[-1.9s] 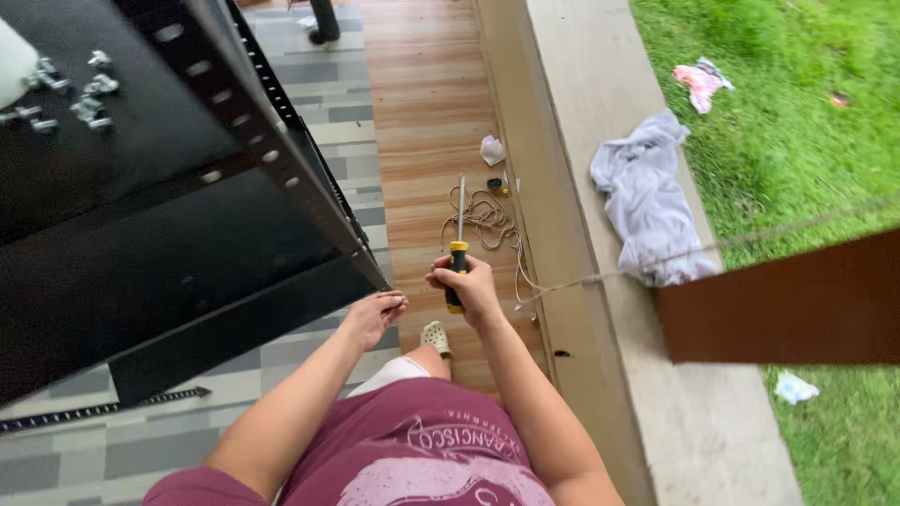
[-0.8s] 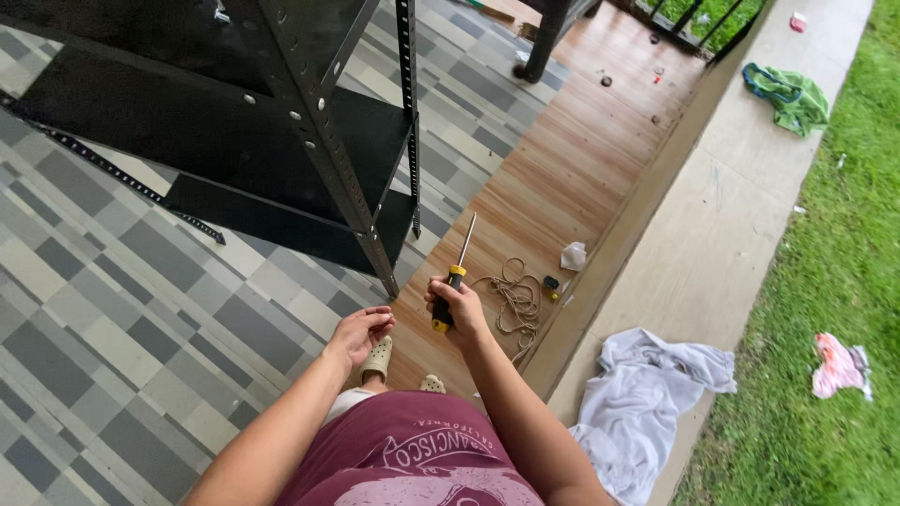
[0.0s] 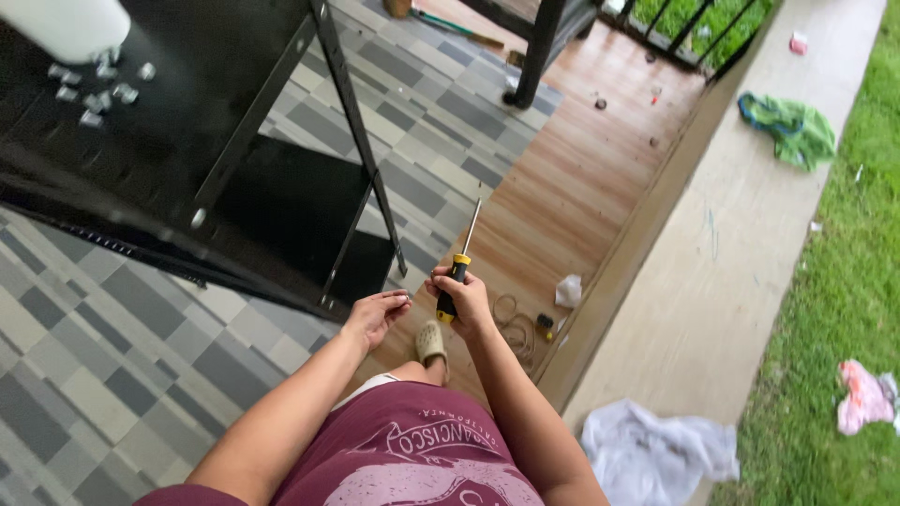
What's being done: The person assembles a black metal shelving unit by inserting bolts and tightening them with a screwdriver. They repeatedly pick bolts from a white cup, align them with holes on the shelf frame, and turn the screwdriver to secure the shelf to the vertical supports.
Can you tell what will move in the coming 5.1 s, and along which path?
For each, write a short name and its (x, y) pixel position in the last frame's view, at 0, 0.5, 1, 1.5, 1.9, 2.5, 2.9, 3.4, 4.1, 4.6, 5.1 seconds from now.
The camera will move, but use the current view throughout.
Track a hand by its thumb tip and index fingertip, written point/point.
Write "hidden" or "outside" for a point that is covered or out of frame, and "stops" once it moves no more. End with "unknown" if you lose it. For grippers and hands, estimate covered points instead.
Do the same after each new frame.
yellow and black screwdriver: (461, 261) (448, 112) (392, 68) (345, 75) (332, 70) (310, 72) (306, 70) (305, 72) (298, 65) (320, 85) (356, 107)
left hand: (400, 297)/(404, 292) (421, 190)/(420, 188) (349, 158)/(346, 158) (305, 130)/(309, 125) (288, 101)/(292, 99) (276, 100)/(275, 98) (281, 103)/(285, 103) (287, 102)/(284, 98) stops
right hand: (438, 276)/(439, 270) (439, 132)/(435, 131) (393, 92)/(388, 90) (337, 96)/(337, 93) (317, 90)/(318, 84) (299, 93)/(300, 89) (297, 92)/(298, 89) (295, 93)/(298, 90) (294, 92)/(294, 80) (334, 116)/(317, 91) (368, 119)/(363, 104)

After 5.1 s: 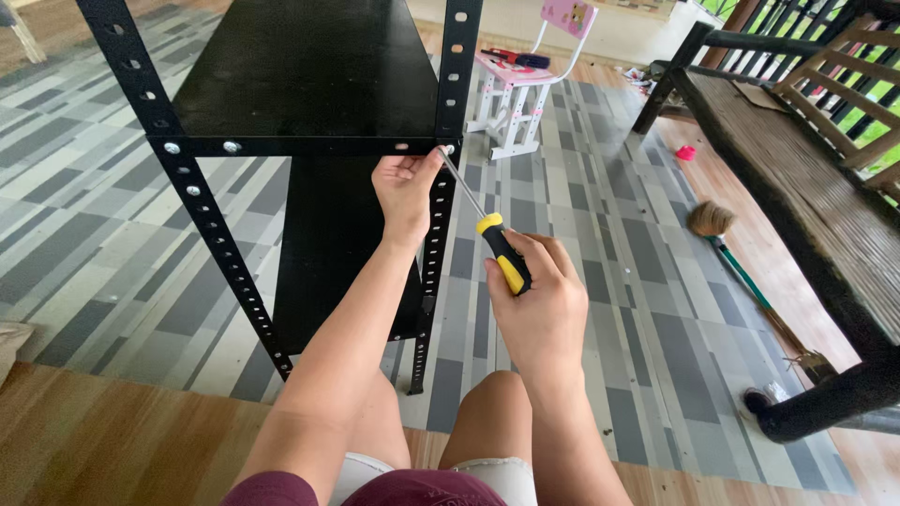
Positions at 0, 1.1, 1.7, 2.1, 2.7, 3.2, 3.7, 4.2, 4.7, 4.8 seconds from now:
left hand: (439, 150)/(436, 145) (438, 151)/(432, 146) (435, 148)/(429, 147) (422, 150)/(418, 151) stops
right hand: (492, 262)/(508, 233) (508, 270)/(502, 235) (516, 288)/(515, 247) (503, 277)/(541, 232) (512, 274)/(524, 239) (503, 267)/(511, 230) (518, 253)/(543, 227) (492, 285)/(517, 249) (515, 286)/(521, 237) (512, 272)/(535, 232)

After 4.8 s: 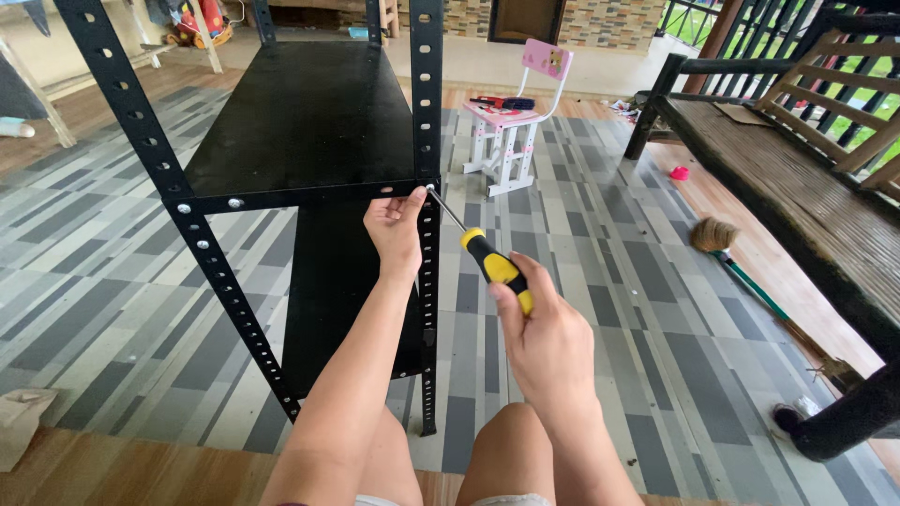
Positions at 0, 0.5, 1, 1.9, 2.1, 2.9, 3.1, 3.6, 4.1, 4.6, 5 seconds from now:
yellow and black screwdriver: (474, 240) (483, 238) (462, 247) (466, 239) (468, 241) (461, 240) (459, 240) (450, 238) (435, 243) (454, 236) (473, 240)
right hand: (497, 291)/(516, 252) (507, 277)/(507, 251) (458, 312)/(467, 264) (474, 299)/(475, 263) (475, 296)/(472, 270) (474, 289)/(486, 248) (466, 290)/(470, 263) (444, 278)/(458, 256) (427, 293)/(436, 269) (440, 295)/(451, 263) (511, 267)/(516, 248)

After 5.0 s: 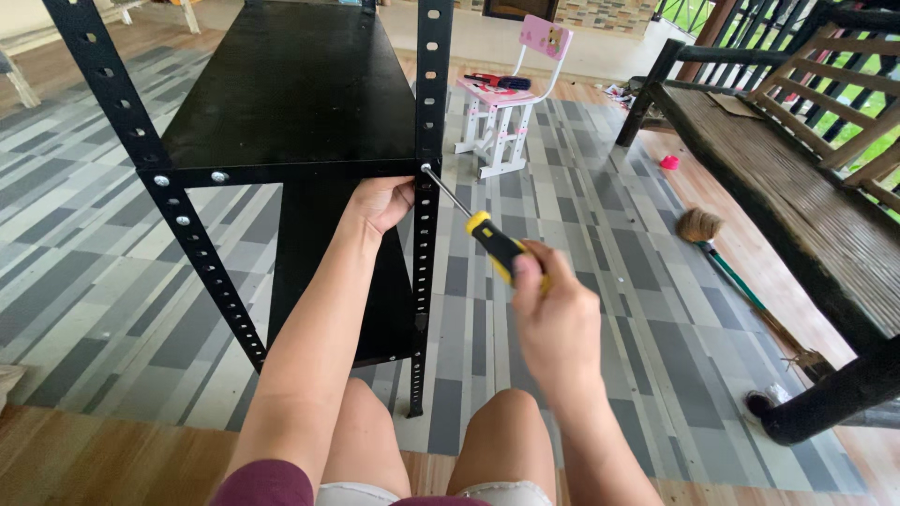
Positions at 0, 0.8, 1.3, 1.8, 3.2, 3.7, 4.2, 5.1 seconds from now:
yellow and black screwdriver: (481, 226) (461, 237) (464, 230) (465, 227) (454, 226) (442, 224) (456, 212) (465, 218)
left hand: (418, 166)/(416, 156) (436, 214)/(463, 212) (448, 236)/(470, 212) (449, 234)/(468, 209) (433, 238)/(466, 223) (423, 230)/(462, 217) (441, 230)/(459, 217) (411, 166)/(405, 161)
right hand: (519, 256)/(524, 235) (458, 311)/(465, 259) (458, 289)/(500, 250) (465, 281)/(505, 254) (440, 274)/(474, 249) (433, 292)/(468, 266) (475, 276)/(476, 240) (472, 273)/(478, 240)

